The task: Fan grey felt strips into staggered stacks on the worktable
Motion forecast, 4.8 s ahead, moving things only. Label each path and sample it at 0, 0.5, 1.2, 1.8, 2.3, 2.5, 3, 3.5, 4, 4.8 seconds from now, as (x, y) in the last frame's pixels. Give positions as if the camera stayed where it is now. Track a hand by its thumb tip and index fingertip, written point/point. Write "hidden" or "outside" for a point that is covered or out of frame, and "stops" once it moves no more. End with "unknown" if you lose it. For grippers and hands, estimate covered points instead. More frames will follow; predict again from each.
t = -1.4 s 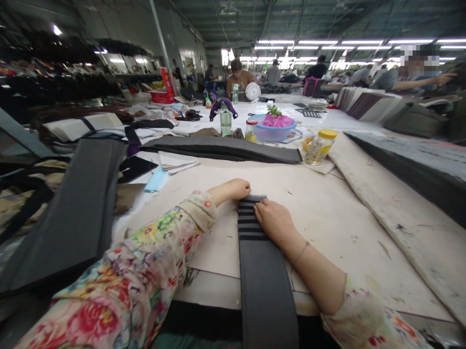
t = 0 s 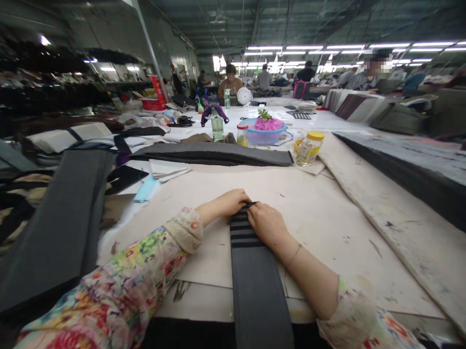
dark grey felt strip stack with black folded ends: (258, 287) (261, 286) (264, 286) (264, 287) (259, 281) (259, 283) (263, 282) stops
left hand: (246, 205)/(252, 206) (239, 208)/(245, 204) (239, 209)/(245, 204) (234, 209)/(240, 209) (240, 263)/(239, 229) (227, 309)/(241, 257) (260, 311)/(256, 270) (254, 304)/(239, 247) (250, 305)/(240, 254) (251, 301)/(232, 244)
right hand: (250, 212)/(251, 215) (246, 209)/(246, 198) (245, 210)/(247, 206) (247, 207)/(251, 212) (250, 206)/(252, 211) (251, 206)/(252, 211) (254, 204)/(252, 205) (263, 193)/(258, 203) (272, 185)/(262, 196) (266, 196)/(256, 199)

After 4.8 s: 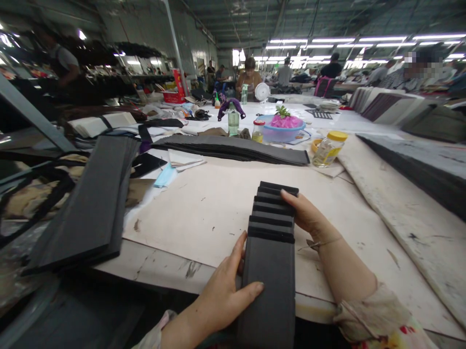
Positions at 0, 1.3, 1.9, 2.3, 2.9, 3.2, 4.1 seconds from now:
dark grey felt strip stack with black folded ends: (270, 269) (244, 260) (245, 260) (228, 255) (259, 251) (281, 229) (304, 233)
left hand: (257, 287)/(242, 234) (232, 188)/(234, 202) (238, 204)/(249, 205) (227, 193)/(236, 194) (188, 172)/(201, 169) (161, 176)/(179, 174) unknown
right hand: (280, 191)/(269, 193) (254, 233)/(243, 219) (254, 233)/(244, 223) (244, 242)/(232, 227) (312, 279)/(299, 233) (310, 234)/(303, 213) (285, 231)/(288, 206)

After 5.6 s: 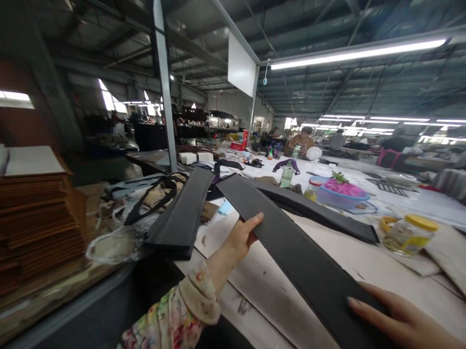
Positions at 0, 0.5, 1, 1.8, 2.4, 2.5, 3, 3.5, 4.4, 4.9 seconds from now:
dark grey felt strip stack with black folded ends: (295, 254) (201, 190) (195, 201) (226, 196) (226, 196) (226, 196) (226, 196) hidden hidden hidden
left hand: (257, 211)/(256, 206) (208, 159)/(203, 155) (220, 187)/(218, 179) (318, 267)/(332, 250) (322, 275)/(340, 262) (324, 276)/(342, 263) (323, 280)/(347, 269) (321, 276)/(323, 269) outside outside
right hand: (342, 293)/(337, 287) (214, 219)/(213, 209) (250, 242)/(247, 235) (327, 244)/(325, 232) (337, 241)/(328, 244) (341, 240)/(329, 245) (342, 240)/(334, 249) (414, 325)/outside unknown

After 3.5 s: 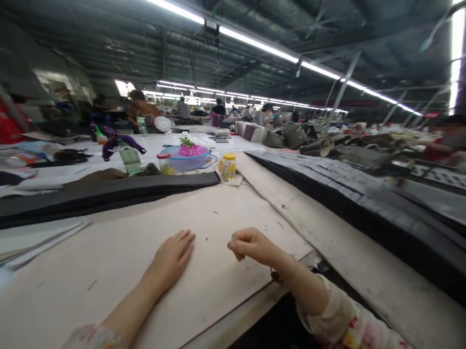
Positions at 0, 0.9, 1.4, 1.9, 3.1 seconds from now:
grey felt strip stack with pale staggered ends: hidden (436, 249) (442, 247) (418, 248) (259, 260)
left hand: (191, 247)/(193, 236) (222, 283)/(229, 267) (226, 288)/(234, 273) (228, 286)/(234, 274) (243, 315)/(250, 280)
right hand: (229, 240)/(239, 255) (419, 262)/(451, 243) (434, 258)/(443, 242) (432, 272)/(437, 247) (280, 295)/(268, 264)

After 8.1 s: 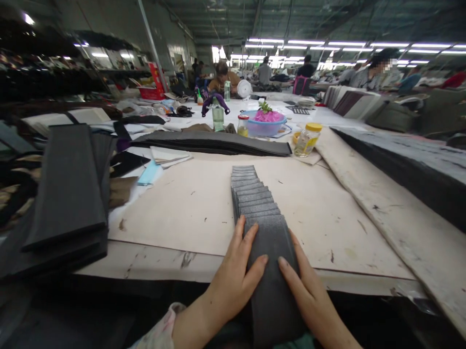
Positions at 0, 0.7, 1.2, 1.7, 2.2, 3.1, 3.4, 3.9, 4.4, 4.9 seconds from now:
grey felt strip stack with pale staggered ends: (267, 247) (262, 246) (261, 247) (261, 249) (264, 251) (261, 252) (259, 250) stops
left hand: (260, 257)/(256, 226) (250, 239)/(249, 214) (258, 234)/(257, 225) (268, 232)/(278, 227) (270, 236)/(277, 233) (254, 244)/(256, 231) (253, 244)/(252, 231) (249, 246)/(251, 238) (234, 230)/(241, 227) (239, 225)/(238, 227)
right hand: (284, 263)/(291, 232) (270, 279)/(257, 254) (270, 281)/(258, 257) (270, 279)/(259, 257) (270, 276)/(261, 254) (265, 250)/(261, 236) (257, 247)/(256, 226) (257, 249)/(253, 239) (259, 254)/(255, 236) (261, 254)/(256, 236)

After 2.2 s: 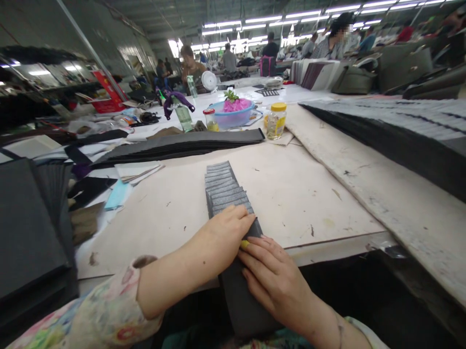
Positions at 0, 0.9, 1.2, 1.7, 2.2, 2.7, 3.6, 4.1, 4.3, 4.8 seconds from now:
left hand: (246, 230)/(254, 225) (231, 243)/(232, 229) (231, 243)/(228, 230) (226, 246)/(229, 237) (207, 235)/(216, 229) (214, 227)/(214, 229) (239, 225)/(252, 208) (243, 220)/(250, 221) (245, 225)/(252, 226) (237, 233)/(248, 229)
right hand: (248, 272)/(235, 252) (241, 247)/(235, 233) (234, 245)/(230, 224) (234, 248)/(230, 238) (234, 252)/(231, 235) (236, 252)/(231, 235) (240, 255)/(232, 243) (239, 253)/(232, 242) (239, 253)/(232, 241) (241, 244)/(235, 243)

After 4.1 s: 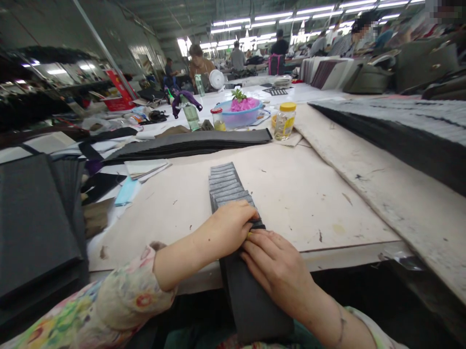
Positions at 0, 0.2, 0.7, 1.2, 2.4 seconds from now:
left hand: (249, 222)/(256, 223) (251, 227)/(259, 228) (243, 235)/(254, 231) (231, 248)/(231, 230) (221, 222)/(226, 219)
right hand: (246, 256)/(239, 244) (246, 255)/(238, 243) (247, 247)/(241, 245) (240, 242)/(234, 226) (235, 246)/(232, 234)

